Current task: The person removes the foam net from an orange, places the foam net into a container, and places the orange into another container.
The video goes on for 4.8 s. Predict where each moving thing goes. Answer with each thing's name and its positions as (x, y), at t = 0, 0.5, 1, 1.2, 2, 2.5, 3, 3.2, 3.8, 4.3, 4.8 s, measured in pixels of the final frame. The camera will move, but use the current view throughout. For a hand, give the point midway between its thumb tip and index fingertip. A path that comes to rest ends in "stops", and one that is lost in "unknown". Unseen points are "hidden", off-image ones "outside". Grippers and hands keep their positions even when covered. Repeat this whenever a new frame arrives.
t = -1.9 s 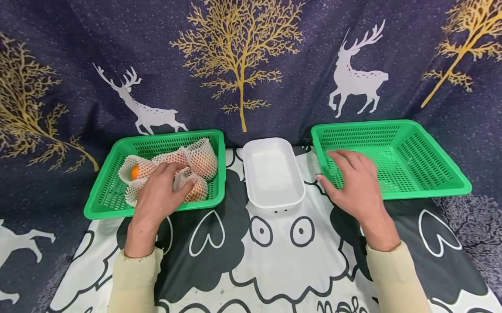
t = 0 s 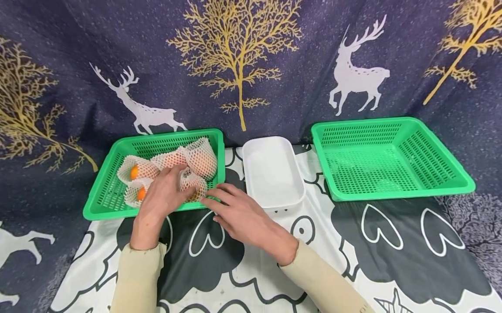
left hand: (188, 176) (191, 181) (190, 182) (190, 182) (190, 180) (193, 184) (195, 185) (193, 184) (191, 181) stops

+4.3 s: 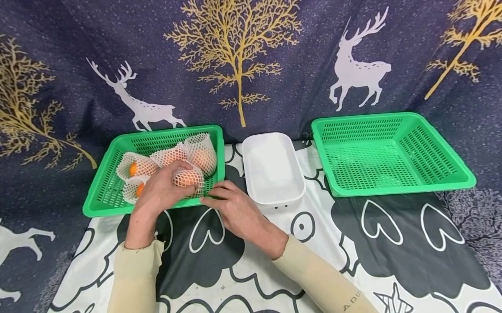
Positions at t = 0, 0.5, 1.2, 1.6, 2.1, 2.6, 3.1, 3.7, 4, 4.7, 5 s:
orange: (187, 179) (186, 178) (187, 172) (191, 169) (195, 167) (201, 165) (216, 169) (230, 169) (236, 169) (252, 169) (257, 168)
white foam net: (188, 180) (189, 178) (188, 172) (191, 169) (194, 167) (199, 165) (213, 169) (226, 169) (232, 169) (244, 169) (249, 168)
left hand: (190, 177) (190, 175) (188, 166) (187, 162) (189, 162) (186, 156) (207, 167) (221, 169) (228, 168) (244, 167) (248, 166)
right hand: (207, 202) (207, 202) (208, 201) (206, 203) (212, 199) (229, 186) (247, 172) (249, 169) (250, 173) (255, 176) (257, 175)

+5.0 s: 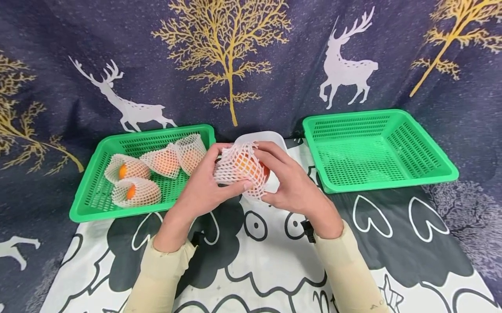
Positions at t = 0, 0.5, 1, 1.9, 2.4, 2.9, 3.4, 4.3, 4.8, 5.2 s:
orange: (250, 167) (253, 166) (260, 166) (288, 153) (304, 143) (313, 137) (329, 122) (329, 111) (329, 122) (325, 132)
white foam net: (242, 167) (241, 166) (243, 164) (242, 161) (252, 165) (264, 176) (268, 180) (271, 188) stops
left hand: (241, 165) (237, 163) (233, 161) (229, 164) (239, 164) (249, 177) (253, 180) (256, 187) stops
right hand: (250, 174) (253, 171) (262, 169) (283, 154) (301, 142) (312, 135) (329, 120) (328, 108) (327, 121) (325, 131)

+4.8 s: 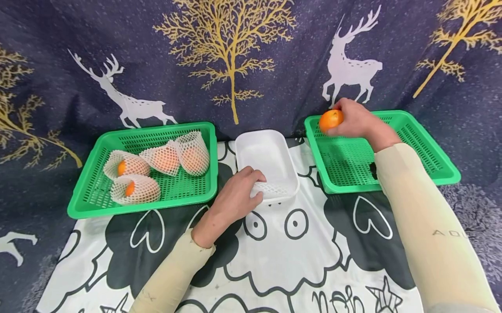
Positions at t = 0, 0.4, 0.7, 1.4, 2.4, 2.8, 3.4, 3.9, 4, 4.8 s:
orange: (332, 122) (328, 132) (326, 138) (324, 141) stops
white foam net: (272, 190) (273, 188) (272, 190) (271, 189) (270, 186) (270, 186) (273, 175) stops
left hand: (261, 187) (260, 187) (260, 189) (265, 191) (263, 188) (261, 186) (255, 181) (245, 172) (242, 170) (219, 159)
right hand: (330, 121) (328, 131) (326, 137) (325, 142) (327, 137) (330, 128) (316, 120) (292, 132) (284, 135) (241, 158)

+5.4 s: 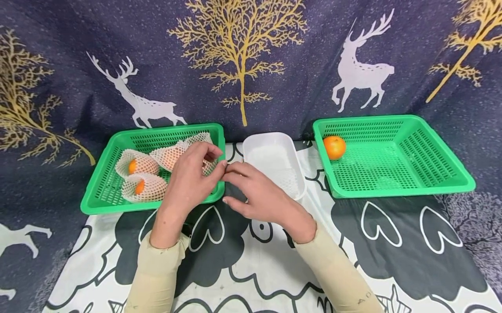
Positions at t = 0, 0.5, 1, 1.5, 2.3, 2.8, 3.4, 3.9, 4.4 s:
orange in white foam net: (202, 148) (202, 148) (202, 148) (202, 148) (202, 148) (202, 148) (209, 163) stops
left hand: (221, 159) (220, 161) (216, 159) (207, 152) (208, 136) (209, 140) (208, 151) (211, 156) (211, 158)
right hand: (219, 189) (215, 199) stops

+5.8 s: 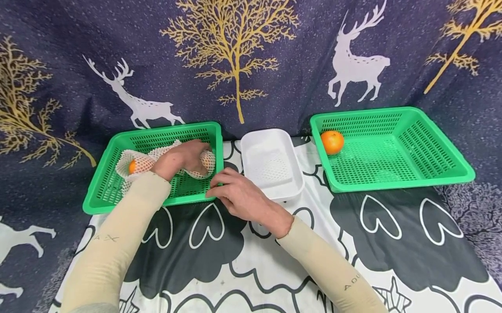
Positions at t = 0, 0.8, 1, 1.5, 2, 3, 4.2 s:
orange in white foam net: (201, 162) (198, 161) (197, 160) (196, 158) (197, 156) (212, 154) (232, 163)
left hand: (207, 161) (205, 157) (204, 157) (199, 153) (198, 150) (211, 148) (231, 158)
right hand: (210, 197) (211, 197) (210, 197) (211, 197) (210, 197) (210, 196) (218, 189)

